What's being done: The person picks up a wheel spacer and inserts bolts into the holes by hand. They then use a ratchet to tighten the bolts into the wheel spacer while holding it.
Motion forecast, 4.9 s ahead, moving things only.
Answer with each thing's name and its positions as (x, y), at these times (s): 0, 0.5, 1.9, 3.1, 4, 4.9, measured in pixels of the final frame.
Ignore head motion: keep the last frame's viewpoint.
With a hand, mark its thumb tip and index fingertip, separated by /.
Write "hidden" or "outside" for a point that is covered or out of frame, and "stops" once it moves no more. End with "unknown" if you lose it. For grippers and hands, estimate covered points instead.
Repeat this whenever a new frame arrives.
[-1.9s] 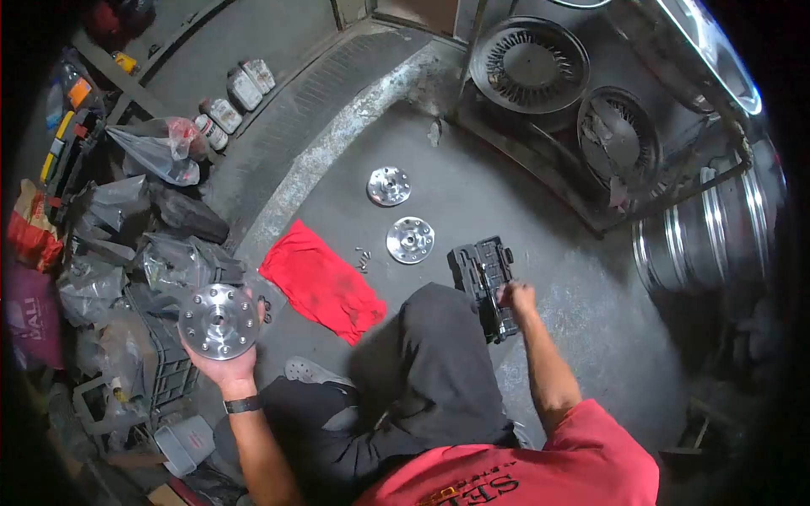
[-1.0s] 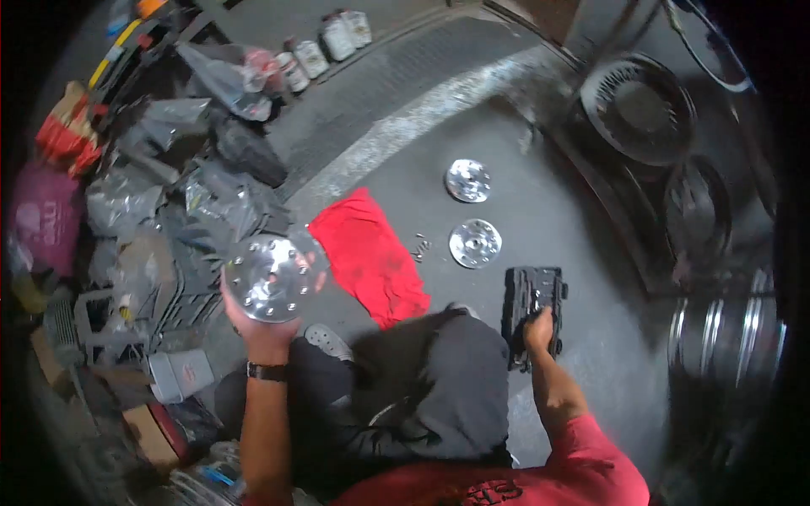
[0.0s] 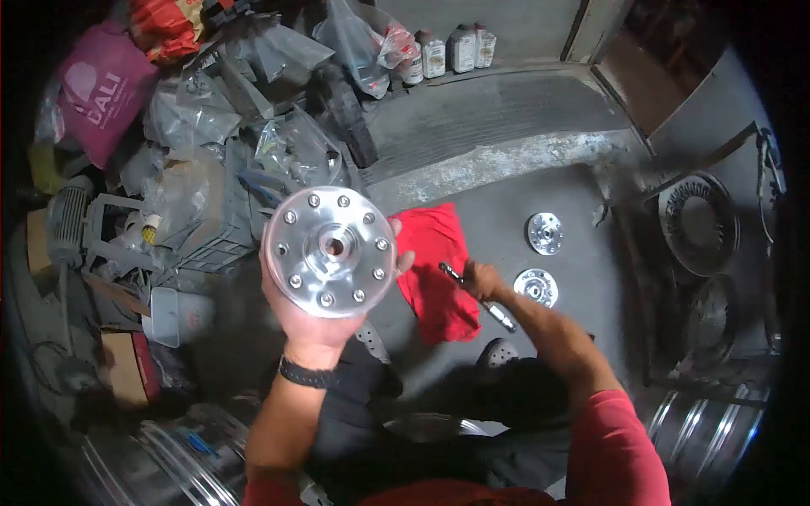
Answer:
polished wheel spacer with bolts: (332, 250) (283, 261) (268, 268) (272, 275) (267, 268) (279, 261)
chrome ratchet wrench: (478, 296) (448, 326) (455, 334) (457, 335) (449, 316) (454, 330)
left hand: (274, 229)/(349, 197) (218, 254)/(295, 209) (198, 264)/(282, 220) (217, 262)/(282, 237) (210, 260)/(283, 219) (222, 251)/(298, 209)
right hand: (460, 281)/(468, 271) (448, 311)/(455, 308) (440, 289)/(442, 286) (435, 286)/(440, 288) (433, 295)/(449, 284) (436, 300)/(435, 293)

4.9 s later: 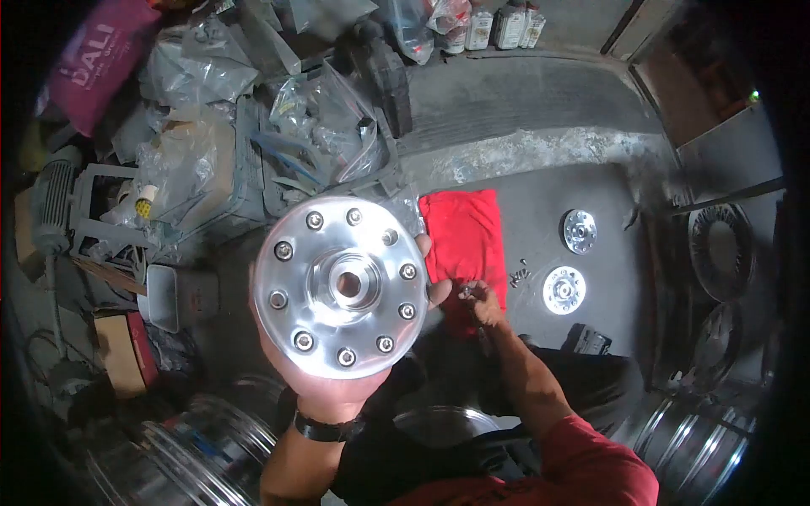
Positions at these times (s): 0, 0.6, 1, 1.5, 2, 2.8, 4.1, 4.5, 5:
polished wheel spacer with bolts: (342, 286) (334, 295) (335, 291) (329, 291) (328, 293) (303, 289) (312, 284) stops
chrome ratchet wrench: (480, 324) (460, 330) (464, 332) (479, 338) (476, 344) (486, 359) (527, 365) (517, 357) (505, 346)
left hand: (253, 269)/(367, 212) (256, 269)/(337, 204) (254, 275)/(334, 208) (243, 276)/(331, 208) (237, 282)/(324, 209) (215, 282)/(280, 206) (216, 277)/(293, 198) unknown
right hand: (463, 291)/(463, 283) (449, 281)/(453, 279) (453, 288)/(456, 286) (479, 294)/(457, 283) (474, 305)/(458, 311) (484, 311)/(474, 317) (576, 313)/(545, 290) (587, 304)/(546, 282) (568, 287)/(539, 279)

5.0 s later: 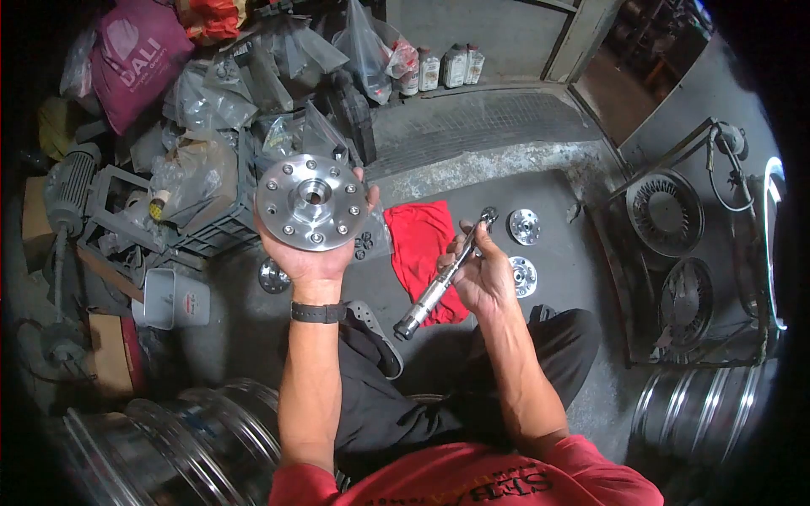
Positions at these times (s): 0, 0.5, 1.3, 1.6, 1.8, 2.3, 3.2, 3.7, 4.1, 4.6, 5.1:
polished wheel spacer with bolts: (311, 202) (311, 202) (311, 202) (313, 202) (312, 201) (319, 198) (330, 197) (320, 198) (312, 194) (324, 194) (349, 195)
chrome ratchet wrench: (447, 275) (450, 276) (453, 277) (456, 275) (457, 274) (478, 281) (463, 266) (458, 277) (464, 282) (472, 283) (469, 274)
left hand: (255, 195)/(307, 153) (254, 194)/(307, 152) (260, 192)/(301, 153) (256, 191)/(310, 149) (257, 192)/(309, 149) (262, 188)/(324, 143) (256, 187)/(327, 136) (268, 192)/(318, 148) (269, 197)/(299, 158) (275, 188)/(303, 152) (284, 185)/(340, 150)
right hand: (484, 220)/(462, 219) (479, 218)/(456, 219) (478, 217)/(453, 219) (481, 215)/(454, 214) (482, 214)/(454, 210) (459, 248)/(460, 246) (454, 215)/(451, 176) (453, 226)/(449, 187) (457, 231)/(455, 194) (472, 236)/(467, 199) (457, 229)/(454, 188)

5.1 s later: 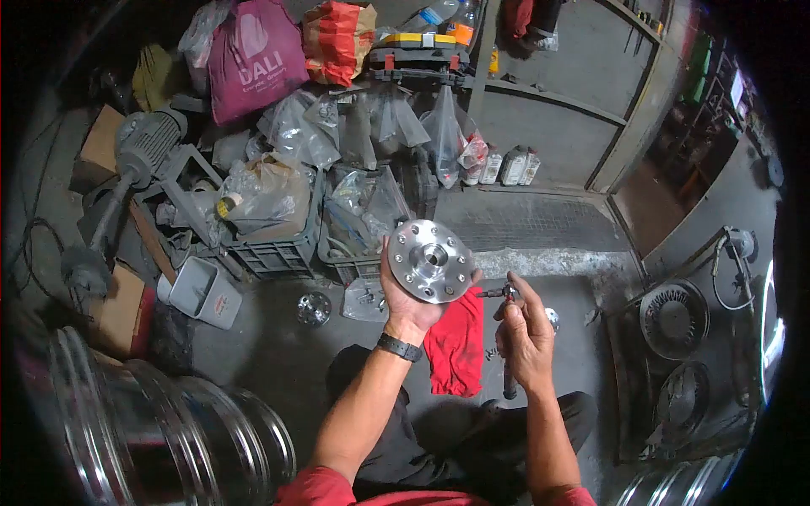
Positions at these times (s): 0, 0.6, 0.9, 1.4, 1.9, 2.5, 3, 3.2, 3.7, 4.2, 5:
polished wheel spacer with bolts: (430, 261) (440, 265) (444, 268) (446, 271) (448, 275) (443, 275) (433, 265) (433, 262) (438, 270) (450, 284) (438, 277)
chrome ratchet wrench: (510, 339) (489, 330) (482, 329) (481, 331) (479, 330) (478, 337) (479, 351) stops
left hand: (382, 236)/(432, 223) (395, 232)/(448, 232) (399, 234)/(450, 232) (406, 236)/(454, 238) (413, 233)/(453, 243) (416, 242)/(443, 244) (431, 258)/(418, 221) (439, 266)/(417, 220) (426, 254)/(426, 230) (424, 244)/(454, 252) (419, 252)/(425, 236)
right hand: (510, 304)/(512, 274) (484, 309)/(488, 279) (473, 312)/(477, 286) stops

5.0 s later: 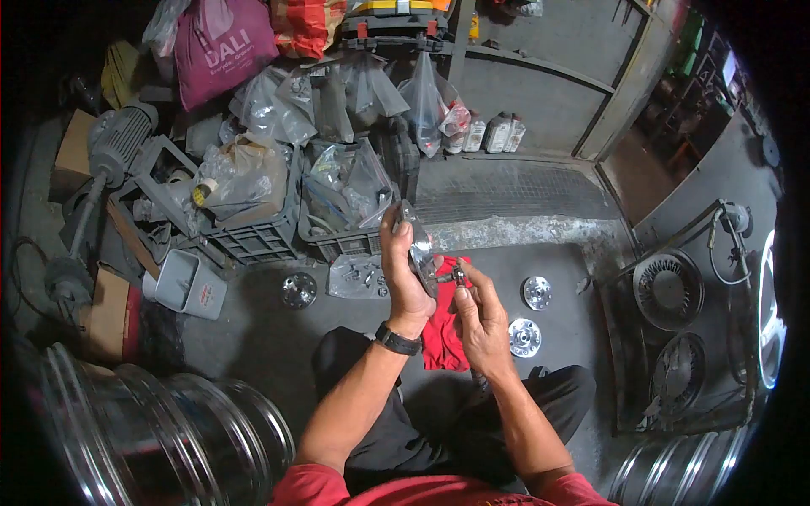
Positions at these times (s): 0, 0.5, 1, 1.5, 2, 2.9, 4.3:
polished wheel spacer with bolts: (420, 250) (425, 247) (437, 253) (422, 245) (427, 247) (411, 240) (433, 251)
chrome ratchet wrench: (467, 325) (468, 328) (475, 318) (482, 327) (487, 330) (500, 332) (486, 340)
left hand: (397, 225)/(404, 207) (401, 221)/(410, 205) (400, 212)/(437, 224) (373, 222)/(421, 207) (368, 224)/(430, 204) (355, 215)/(421, 196) (394, 216)/(429, 197)
right hand: (458, 288)/(460, 263) (460, 290)/(461, 266) (465, 284)/(471, 257) (492, 280)/(485, 258) (494, 285)/(483, 275) (512, 299)/(490, 284) (487, 298)/(485, 267)

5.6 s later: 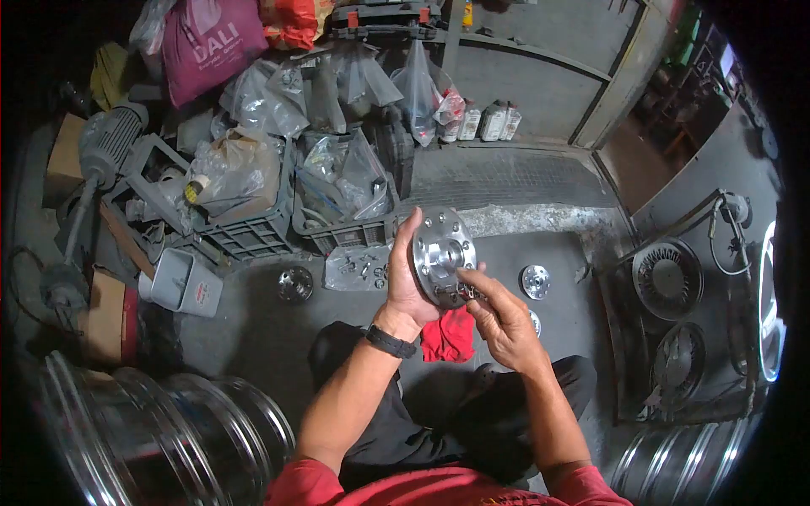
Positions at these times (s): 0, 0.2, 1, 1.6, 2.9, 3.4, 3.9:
polished wheel spacer with bolts: (443, 256) (434, 250) (426, 240) (431, 252) stops
chrome ratchet wrench: (480, 319) (478, 317) (471, 333) (474, 325) stops
left hand: (418, 206)/(457, 214) (408, 209)/(442, 213) (414, 232)/(406, 188) (399, 211)/(434, 217) (398, 209)/(429, 210) (402, 208)/(432, 217) (400, 212)/(422, 222)

